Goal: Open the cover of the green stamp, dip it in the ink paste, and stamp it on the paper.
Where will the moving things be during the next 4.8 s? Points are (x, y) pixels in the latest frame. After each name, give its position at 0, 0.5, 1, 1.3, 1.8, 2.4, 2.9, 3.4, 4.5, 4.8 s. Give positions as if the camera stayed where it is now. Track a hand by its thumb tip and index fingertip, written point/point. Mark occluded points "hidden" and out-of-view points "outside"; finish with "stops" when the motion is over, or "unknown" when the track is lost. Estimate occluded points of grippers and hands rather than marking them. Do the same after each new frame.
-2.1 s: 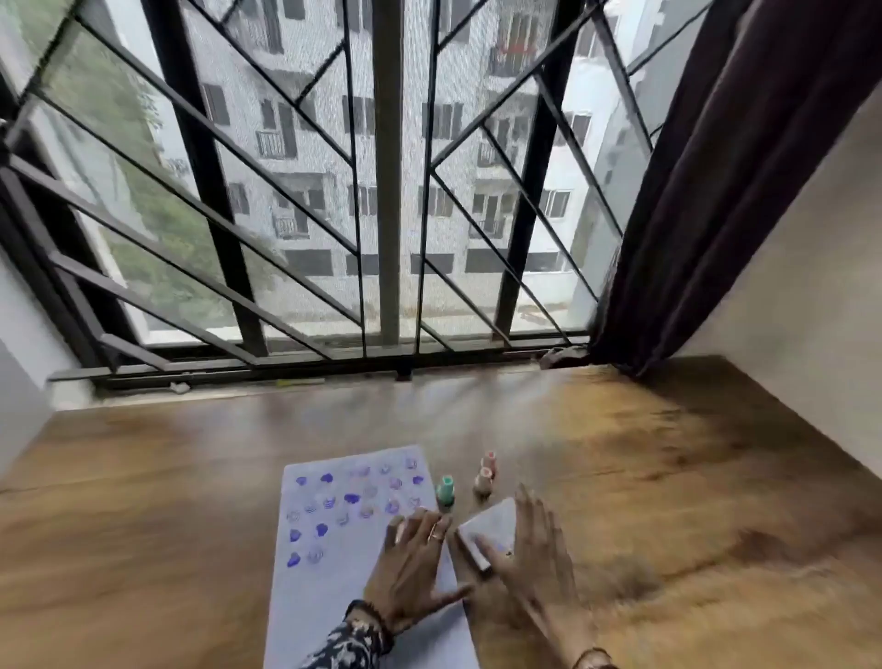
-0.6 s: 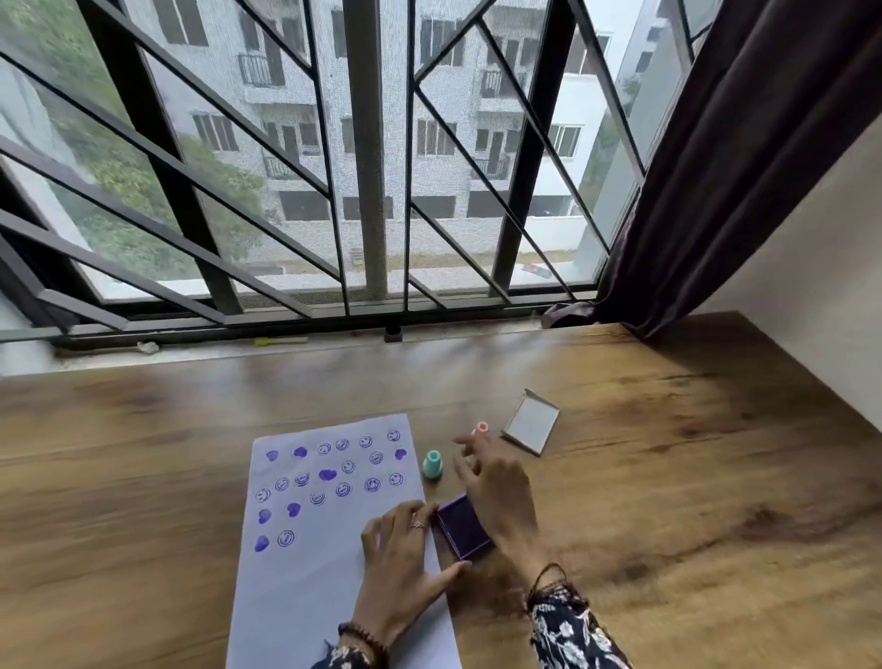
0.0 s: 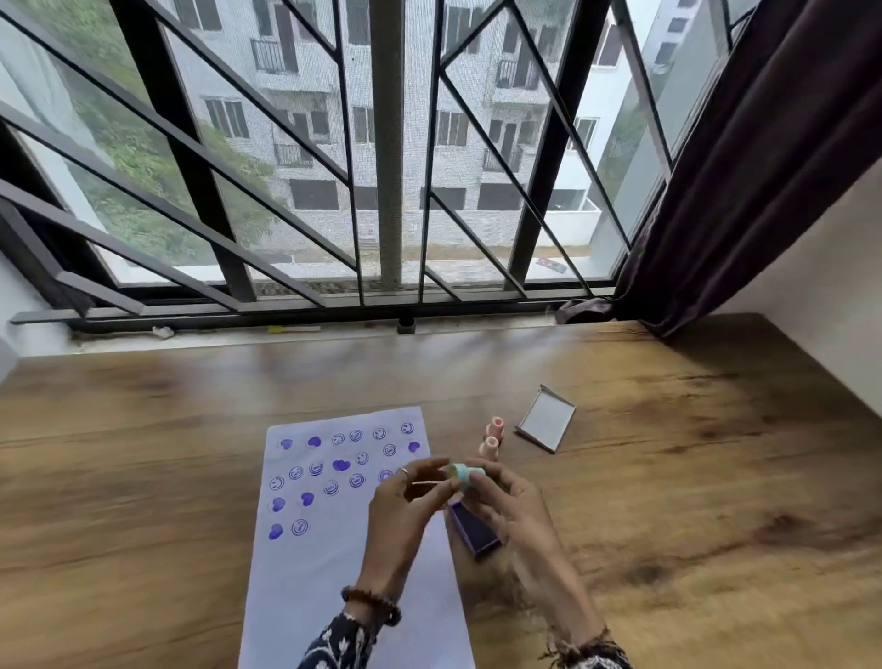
green stamp: (466, 477) (503, 488) (518, 498) (505, 510) (499, 504) (503, 500) (357, 514) (335, 513) (458, 496) (531, 460)
left hand: (458, 482)/(456, 464) (460, 486)/(460, 454) (471, 513)/(453, 464) (486, 556)/(461, 496) (484, 558)/(459, 497) (488, 554)/(460, 486) (289, 570)/(276, 503) (288, 569)/(275, 509) (338, 557)/(319, 501) (486, 551)/(452, 486)
right hand: (470, 475)/(460, 463) (512, 482)/(486, 485) (538, 508)/(508, 495) (502, 499)/(498, 498) (490, 504)/(491, 496) (492, 500)/(497, 490) (341, 507)/(348, 502) (317, 526)/(328, 506) (455, 488)/(445, 497) (518, 452)/(527, 453)

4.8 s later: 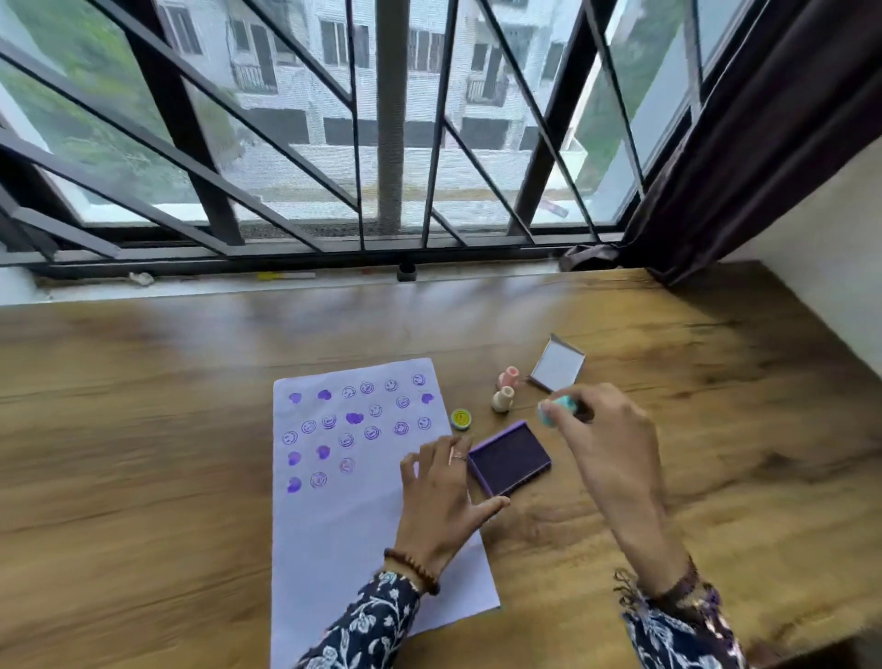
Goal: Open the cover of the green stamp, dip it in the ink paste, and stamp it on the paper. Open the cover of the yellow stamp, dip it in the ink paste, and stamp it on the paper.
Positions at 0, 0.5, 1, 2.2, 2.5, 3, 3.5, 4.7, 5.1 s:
green stamp: (557, 410) (511, 459) (419, 464) (434, 435) (499, 433) (529, 427) (509, 424) (470, 399) (470, 399)
green stamp cap with yellow sticker: (460, 418) (460, 418) (460, 418) (460, 418) (460, 418) (476, 420) (496, 422) (468, 409) (468, 409)
pale yellow stamp: (503, 399) (503, 399) (503, 399) (503, 399) (503, 399) (503, 399) (503, 399) (503, 403) (519, 420)
left hand: (508, 495)/(472, 435) (505, 489)/(478, 441) (331, 486)/(311, 457) (320, 499)/(300, 460) (411, 455)/(414, 426) (473, 422)/(465, 427) (497, 425)/(502, 419) (471, 409)/(452, 391) (531, 431)/(522, 405)
right hand: (547, 402)/(555, 403) (498, 474)/(507, 461) (400, 460)/(408, 452) (433, 427)/(423, 426) (507, 428)/(500, 427) (534, 421)/(533, 416) (518, 419)/(509, 411) (504, 393)/(504, 380) (537, 425)/(521, 412)

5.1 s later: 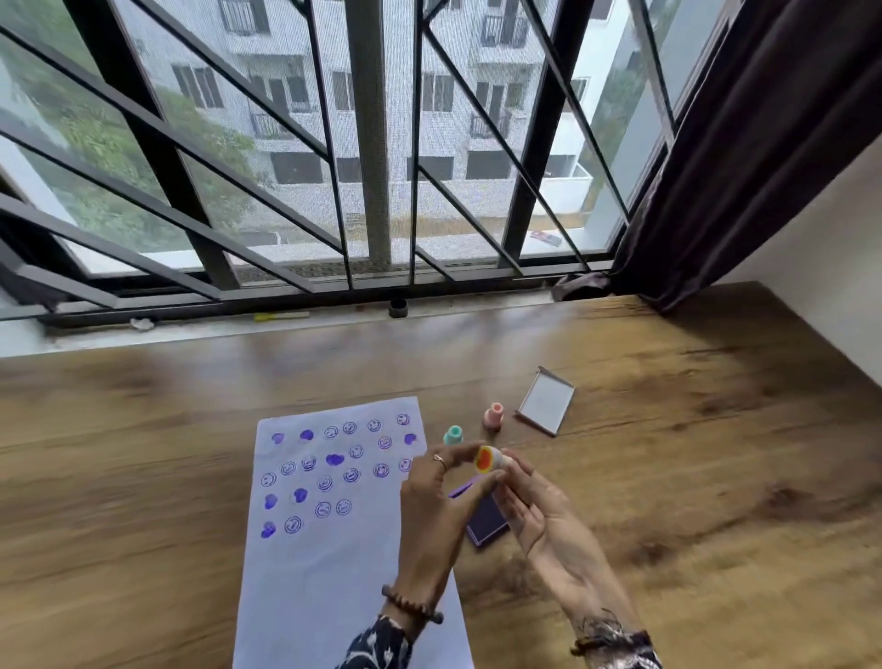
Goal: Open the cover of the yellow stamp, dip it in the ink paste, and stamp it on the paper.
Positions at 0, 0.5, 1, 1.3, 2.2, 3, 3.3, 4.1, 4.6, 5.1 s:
pale yellow stamp: (496, 461) (492, 473) (505, 479) (525, 465) (439, 509) (364, 499) (416, 474) (496, 483) (477, 484) (475, 477)
stamp cap with orange heart sticker: (484, 459) (482, 466) (437, 476) (438, 476) (438, 476) (438, 476) (442, 474) (453, 470) (458, 482) (461, 481)
left hand: (504, 474)/(493, 447) (497, 480)/(486, 460) (443, 477)/(435, 447) (485, 528)/(456, 477) (378, 551)/(358, 496) (308, 563)/(295, 508) (319, 567)/(297, 505) (457, 479)/(459, 468) (459, 494)/(460, 474) (467, 497)/(461, 477)
right hand: (510, 468)/(496, 453) (502, 475)/(485, 476) (517, 487)/(505, 483) (510, 466)/(521, 462) (432, 505)/(433, 502) (340, 522)/(350, 508) (406, 473)/(398, 476) (489, 480)/(482, 475) (465, 495)/(464, 470) (467, 479)/(460, 473)

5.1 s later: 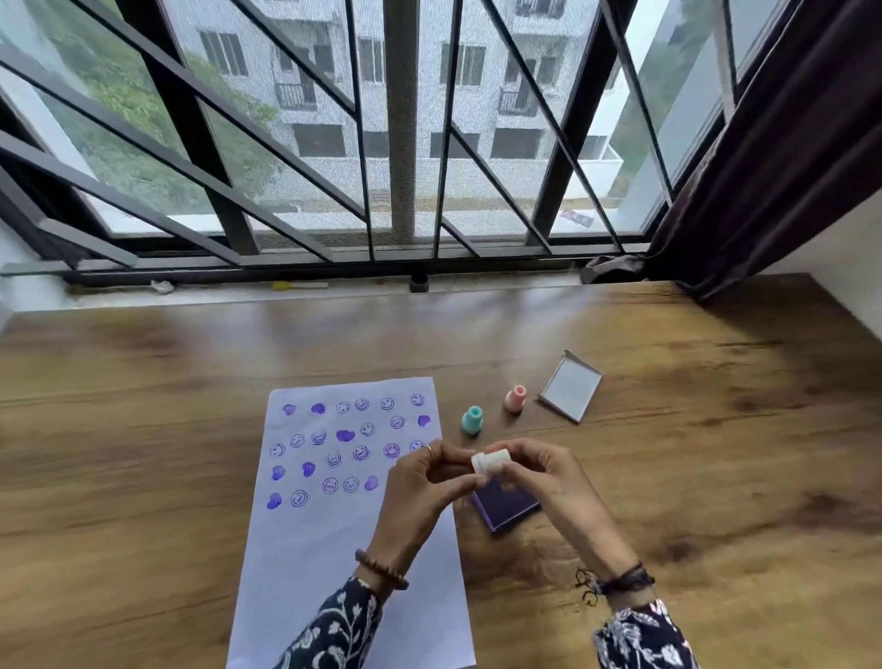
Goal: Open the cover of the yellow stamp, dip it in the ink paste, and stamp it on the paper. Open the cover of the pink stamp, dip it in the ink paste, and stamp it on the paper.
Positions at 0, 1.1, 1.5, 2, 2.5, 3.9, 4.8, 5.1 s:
pale yellow stamp: (495, 461) (500, 425) stops
stamp cap with orange heart sticker: (480, 463) (498, 435) stops
pink stamp: (515, 397) (516, 396) (517, 397) (525, 429) (527, 485) (457, 480) (406, 467) (407, 464)
pink stamp cap with smiley sticker: (513, 407) (512, 405) (498, 397) (466, 433) (449, 466) (449, 466) (449, 466) hidden
left hand: (486, 480)/(480, 459) (488, 421)/(474, 394) (514, 412)/(502, 390) (476, 450)/(471, 427) (476, 490)/(457, 448) (377, 526)/(359, 473) (357, 538)/(327, 480) (357, 536)/(327, 478)
right hand: (487, 462)/(480, 455) (515, 388)/(514, 379) (523, 393)/(507, 385) (534, 423)/(504, 427) (531, 477)/(529, 473) (446, 478)/(449, 479) (387, 478)/(400, 471) (392, 464)/(402, 460)

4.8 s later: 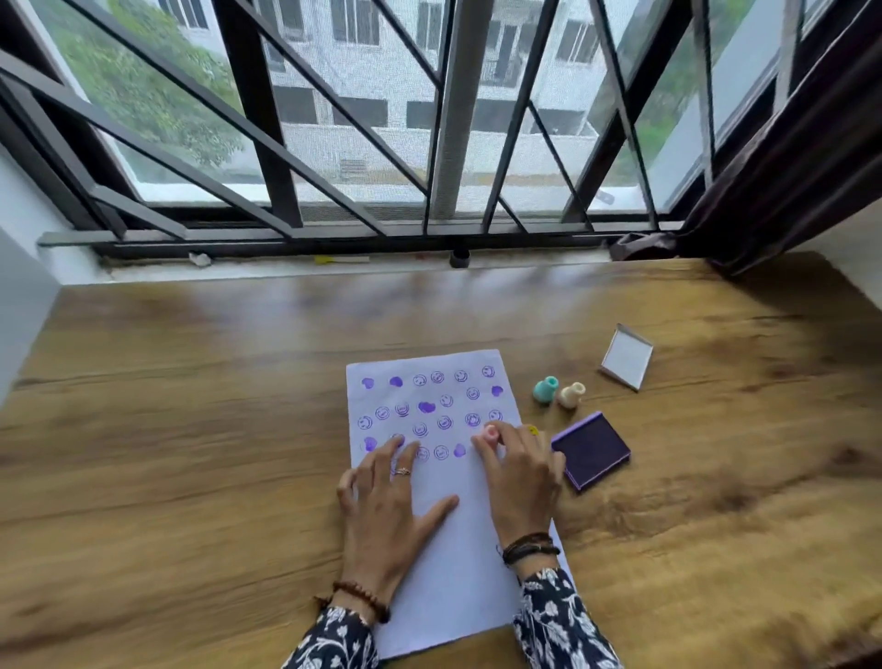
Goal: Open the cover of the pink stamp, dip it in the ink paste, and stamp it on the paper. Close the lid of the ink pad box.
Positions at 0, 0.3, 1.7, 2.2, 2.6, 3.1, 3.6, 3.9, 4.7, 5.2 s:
white ink pad lid: (627, 357) (627, 357) (627, 357) (627, 357) (627, 357) (627, 357) (624, 356) (631, 381) (596, 456) (595, 452)
pink stamp: (489, 435) (493, 432) (602, 430) (595, 432) (564, 423) (552, 412) stops
pink stamp cap with smiley sticker: (532, 430) hidden (554, 416) (572, 432) (555, 433) (548, 421) stops
left hand: (453, 500)/(415, 449) (454, 498)/(416, 447) (561, 419)/(563, 408) (577, 439)/(574, 426) (567, 435)/(558, 423) (548, 421)/(522, 399) (589, 488)/(548, 428) (583, 488)/(547, 437) (576, 486)/(549, 433) (573, 484)/(548, 433)
right hand: (474, 445)/(486, 438) (483, 431)/(489, 427) (599, 425)/(589, 415) (591, 435)/(586, 415) (560, 423)/(560, 410) (577, 404)/(584, 391) (599, 391)/(646, 327) (616, 417)/(639, 345) (577, 479)/(586, 466) (573, 478)/(594, 440)

